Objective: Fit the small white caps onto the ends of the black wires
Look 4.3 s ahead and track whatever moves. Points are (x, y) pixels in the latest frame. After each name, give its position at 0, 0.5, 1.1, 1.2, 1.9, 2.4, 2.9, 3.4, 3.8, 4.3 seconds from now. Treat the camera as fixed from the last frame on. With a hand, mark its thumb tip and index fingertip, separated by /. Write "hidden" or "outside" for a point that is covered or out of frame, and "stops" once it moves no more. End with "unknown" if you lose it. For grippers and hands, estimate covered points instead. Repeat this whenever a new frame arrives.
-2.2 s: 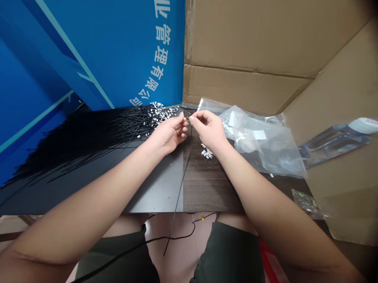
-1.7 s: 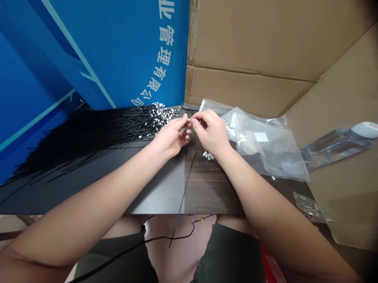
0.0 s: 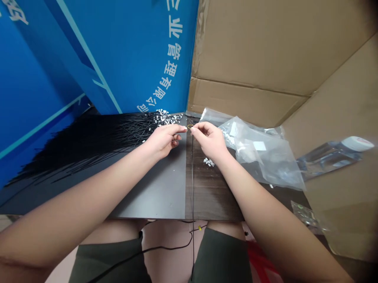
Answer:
left hand: (187, 128)/(184, 129) (187, 132)/(184, 133) (191, 132)/(187, 135) (190, 131)/(187, 134) (189, 131)/(185, 135) (189, 132)/(185, 135) (189, 133)/(183, 136) stops
right hand: (191, 129)/(193, 132) (190, 133)/(189, 135) (190, 131)/(191, 134) (190, 131)/(191, 133) (189, 132)/(188, 133) (189, 133)/(188, 134) (188, 134)/(188, 136) (183, 137)/(186, 139) stops

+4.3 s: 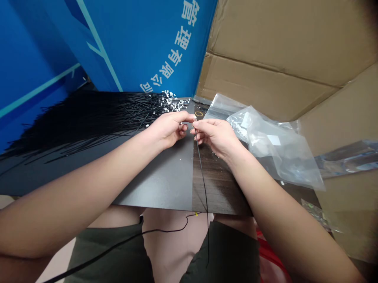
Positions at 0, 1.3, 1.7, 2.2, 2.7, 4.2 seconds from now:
thin black wire: (205, 189) (212, 188) (213, 189) (212, 189) (204, 189) (187, 193)
left hand: (196, 119)/(191, 120) (197, 120)/(191, 122) (196, 121)/(191, 123) (195, 119)/(189, 122) (198, 120)/(193, 125) (195, 125)/(196, 128)
right hand: (192, 125)/(194, 128) (194, 124)/(195, 128) (195, 125)/(195, 127) (198, 120)/(197, 123) (199, 122)/(196, 123) (202, 120)/(200, 123)

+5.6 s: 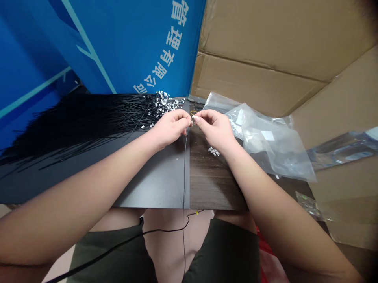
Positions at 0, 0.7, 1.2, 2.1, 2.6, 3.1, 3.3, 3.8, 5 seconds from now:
thin black wire: (184, 191) (184, 191) (184, 191) (181, 191) (180, 190) (179, 189) (176, 187) (170, 189) (170, 190)

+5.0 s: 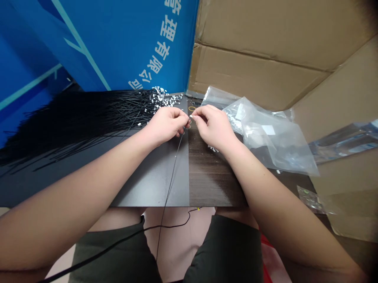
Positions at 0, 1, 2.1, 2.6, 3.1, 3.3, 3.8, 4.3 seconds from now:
thin black wire: (169, 188) (167, 188) (167, 187) (165, 184) (161, 183) stops

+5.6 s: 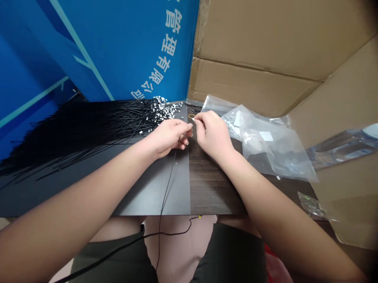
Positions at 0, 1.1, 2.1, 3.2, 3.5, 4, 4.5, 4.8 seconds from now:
thin black wire: (166, 193) hidden hidden hidden (234, 155) (227, 158) (218, 174) (216, 175)
left hand: (195, 129)/(189, 134) (188, 132)/(189, 135) (187, 133)/(190, 136) (195, 136)/(195, 136) (210, 153)/(208, 150) (210, 149)/(207, 151) (194, 120)/(187, 121) (195, 120)/(189, 123)
right hand: (197, 123)/(193, 125) (196, 110)/(197, 108) (199, 102)/(197, 103) unknown

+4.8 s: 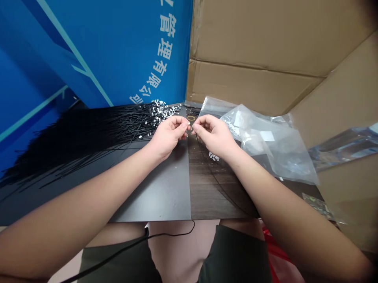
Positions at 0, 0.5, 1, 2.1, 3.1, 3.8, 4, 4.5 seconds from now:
thin black wire: (216, 178) (216, 179) (215, 179) (209, 176) (214, 179) (219, 191) (216, 188) (213, 191)
small white cap: (189, 124) (191, 127) (192, 127) (190, 124) (189, 124) (188, 123) (191, 123) (197, 134)
left hand: (193, 123)/(187, 127) (195, 126)/(188, 131) (197, 127)/(188, 135) (192, 124)/(190, 127) (191, 125)/(189, 128) (189, 122)/(189, 125) (191, 123)/(190, 125) (200, 132)/(198, 136)
right hand: (193, 126)/(195, 129) (193, 127)/(195, 130) (194, 128)/(195, 130) (189, 127)/(195, 130) (187, 129)/(193, 133) (186, 129)/(190, 135) (192, 121)/(194, 128) (195, 120)/(195, 125)

